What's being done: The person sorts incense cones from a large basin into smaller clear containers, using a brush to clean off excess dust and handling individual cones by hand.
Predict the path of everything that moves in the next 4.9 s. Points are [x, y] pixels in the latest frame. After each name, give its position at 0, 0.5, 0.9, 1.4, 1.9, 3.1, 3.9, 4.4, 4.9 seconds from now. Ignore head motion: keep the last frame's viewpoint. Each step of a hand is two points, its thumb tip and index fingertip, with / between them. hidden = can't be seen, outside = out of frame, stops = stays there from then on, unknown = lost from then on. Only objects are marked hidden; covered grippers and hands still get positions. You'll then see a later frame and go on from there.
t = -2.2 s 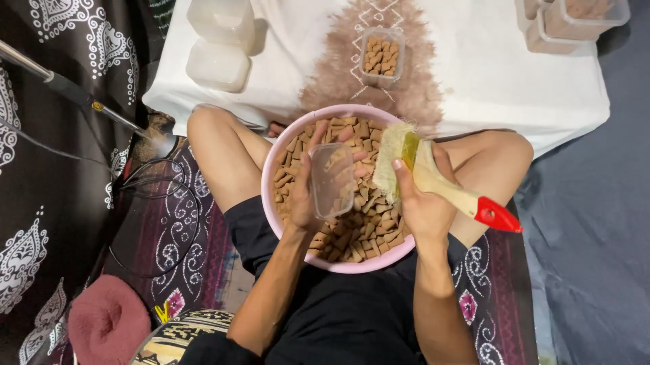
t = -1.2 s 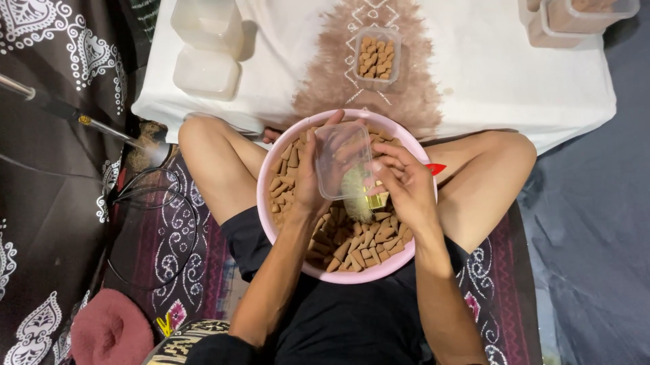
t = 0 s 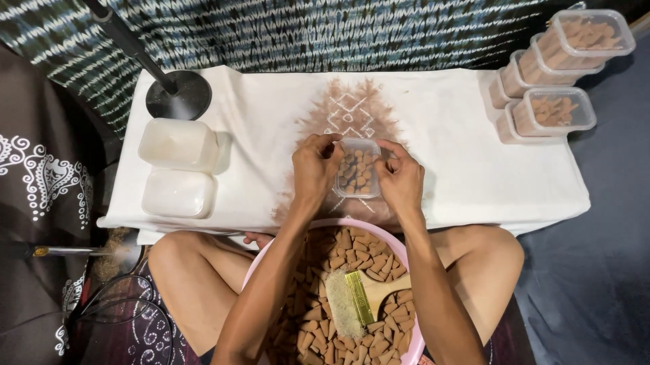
clear plastic lid: [356, 168] [358, 170] [358, 171] [360, 173] [360, 174] [369, 173] [488, 176] [629, 108] [594, 101]
clear container filled with incense cones: [356, 170] [359, 175] [357, 176] [359, 177] [360, 178] [362, 173] [474, 176] [614, 110] [586, 106]
left hand: [341, 148]/[341, 141] [344, 146]/[341, 142] [342, 148]/[342, 144] [342, 150]/[343, 146] [345, 161]/[338, 151] [350, 188]/[344, 166] [476, 191]/[465, 160] [592, 118]/[598, 87] [563, 113]/[556, 92]
right hand: [381, 164]/[376, 146] [379, 161]/[375, 144] [380, 159]/[377, 149] [378, 145]/[379, 148] [381, 163]/[384, 155] [391, 177]/[391, 171] [510, 187]/[510, 176] outside [632, 121]/[621, 116]

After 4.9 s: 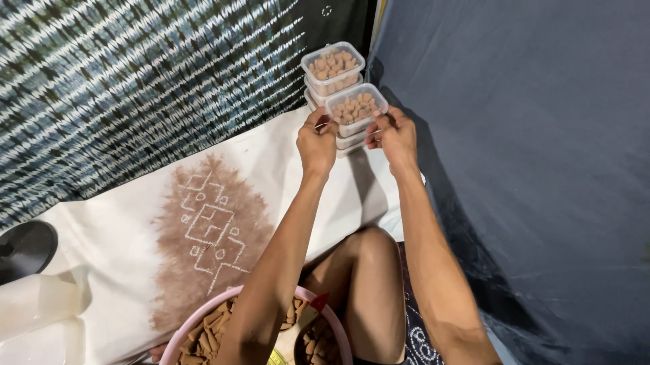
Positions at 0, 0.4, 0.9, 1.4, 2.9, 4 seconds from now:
clear plastic lid: [356, 105] [342, 112] stops
clear container filled with incense cones: [355, 111] [338, 121] stops
wide brush with red-tipped handle: [287, 343] [287, 343] [287, 343] [287, 343] [208, 213] [234, 204]
pink basin of incense cones: [256, 353] [256, 353] [256, 353] [234, 352] [179, 244] [205, 240]
left hand: [335, 125]/[325, 111] [325, 128]/[314, 117] [186, 314]/[178, 301] [159, 359]/[137, 349] [56, 277]/[40, 247] [105, 264]/[97, 243]
right hand: [379, 112]/[377, 109] [384, 118]/[394, 111] [270, 278]/[270, 259] [247, 294]/[252, 272] [251, 176]/[243, 157] [255, 179]/[257, 171]

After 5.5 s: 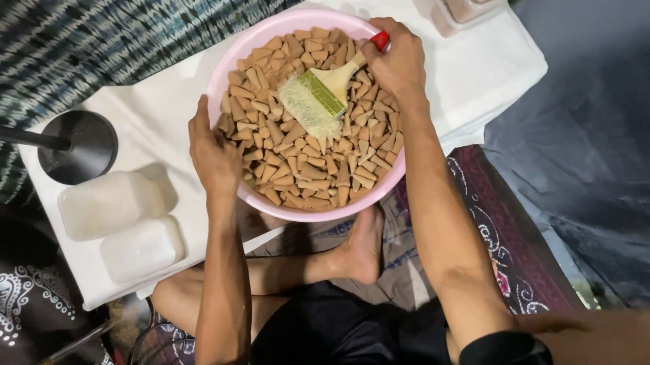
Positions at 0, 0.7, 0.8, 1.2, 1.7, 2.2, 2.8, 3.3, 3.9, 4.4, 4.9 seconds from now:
wide brush with red-tipped handle: [329, 87] [331, 92] [332, 92] [330, 93] [325, 94] [325, 97] [328, 100] [328, 113] [328, 113] [328, 112] [332, 117]
pink basin of incense cones: [312, 115] [309, 118] [309, 118] [308, 119] [307, 119] [306, 120] [312, 126] [312, 140] [313, 138] [312, 137] [317, 141]
left hand: [222, 144]/[204, 99] [219, 141]/[211, 97] [221, 145]/[211, 99] [219, 144]/[208, 98] [220, 149]/[201, 102] [217, 151]/[201, 110] [219, 153]/[208, 113] [218, 159]/[209, 121] [216, 156]/[208, 117] [214, 157]/[207, 119] [221, 152]/[213, 118]
right hand: [367, 45]/[373, 24] [372, 55]/[376, 32] [373, 55]/[377, 33] [369, 56]/[373, 46] [366, 55]/[369, 32] [359, 56]/[365, 35] [364, 65]/[367, 44] [358, 76]/[367, 56] [361, 75]/[370, 55] [362, 76]/[370, 56] [369, 82]/[379, 61]

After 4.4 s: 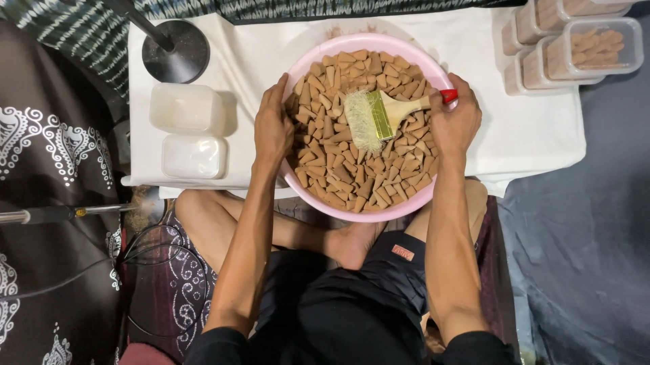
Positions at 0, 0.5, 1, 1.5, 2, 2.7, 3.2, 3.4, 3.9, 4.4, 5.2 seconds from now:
wide brush with red-tipped handle: [390, 112] [392, 117] [395, 119] stops
left hand: [278, 109]/[287, 74] [285, 108]/[291, 75] [295, 78]/[305, 55] [297, 134]/[301, 102] [292, 125]/[306, 98] [289, 136]/[305, 105] [290, 134]/[308, 108] [292, 136]/[307, 112] [257, 138]/[259, 122] [134, 126]/[134, 126] [150, 120]/[139, 115]
right hand: [434, 92]/[450, 77] [439, 100]/[456, 84] [431, 126]/[452, 106] [435, 112]/[459, 91] [439, 126]/[463, 106] [435, 126]/[460, 105] [436, 126]/[459, 104] [438, 127]/[460, 105] [410, 123]/[421, 102] [197, 105]/[197, 86] [234, 101]/[238, 77]

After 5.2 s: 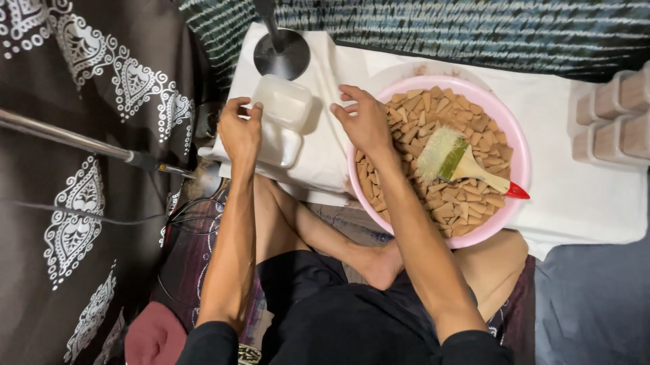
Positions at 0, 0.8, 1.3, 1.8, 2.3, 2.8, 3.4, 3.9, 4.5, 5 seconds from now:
wide brush with red-tipped handle: [462, 163] [462, 163] [462, 163] [462, 163] [481, 171] [458, 157] [480, 156] stops
pink basin of incense cones: [440, 161] [429, 163] [437, 161] [442, 168] [454, 166] [430, 156] stops
left hand: [259, 107]/[251, 101] [423, 80]/[399, 80] [425, 74]/[400, 73] [381, 114]/[388, 96] [393, 115]/[400, 98] [367, 106]/[372, 90] [562, 168]/[567, 157] [536, 178]/[536, 172] [585, 166]/[596, 118] [583, 168]/[592, 120]
right hand: [333, 109]/[341, 90] [474, 102]/[495, 93] [484, 97]/[502, 88] [522, 136]/[524, 145] [542, 132]/[539, 144] [510, 117]/[508, 128] [571, 188]/[582, 164] [564, 200]/[579, 173] [601, 174]/outside [604, 171]/outside

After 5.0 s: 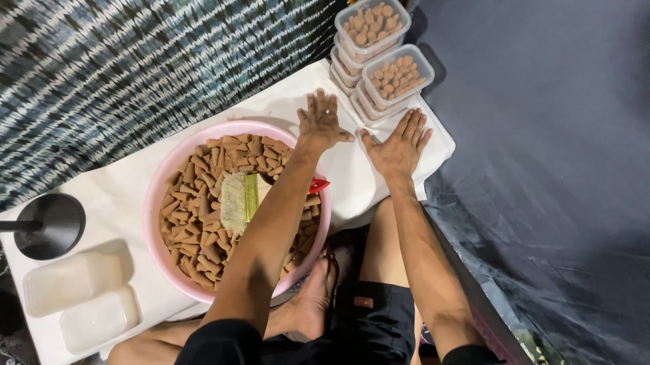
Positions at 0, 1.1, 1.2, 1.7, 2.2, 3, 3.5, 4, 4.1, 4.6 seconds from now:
wide brush with red-tipped handle: [260, 196] [260, 196] [260, 196] [252, 218] [247, 226] [232, 238] [235, 232] [233, 270] [246, 261] [255, 257]
empty clear plastic container: [71, 283] [71, 283] [71, 283] [71, 283] [64, 296] [46, 310] [189, 240] [208, 237] [234, 227] [235, 234]
left hand: [353, 137]/[332, 98] [233, 193]/[222, 170] [175, 258]/[153, 235] [133, 305]/[116, 283] outside outside [119, 284]/[128, 271] [154, 268]/[144, 243] [160, 271]/[172, 235] [148, 279]/[184, 228]
right hand: [362, 133]/[409, 112] [364, 162]/[390, 146] [327, 188]/[340, 172] [289, 223]/[295, 196] [294, 232]/[292, 212] [283, 242]/[280, 223] [220, 240]/[230, 215] [235, 279]/[227, 247] [242, 271]/[239, 240] [245, 267]/[249, 239]

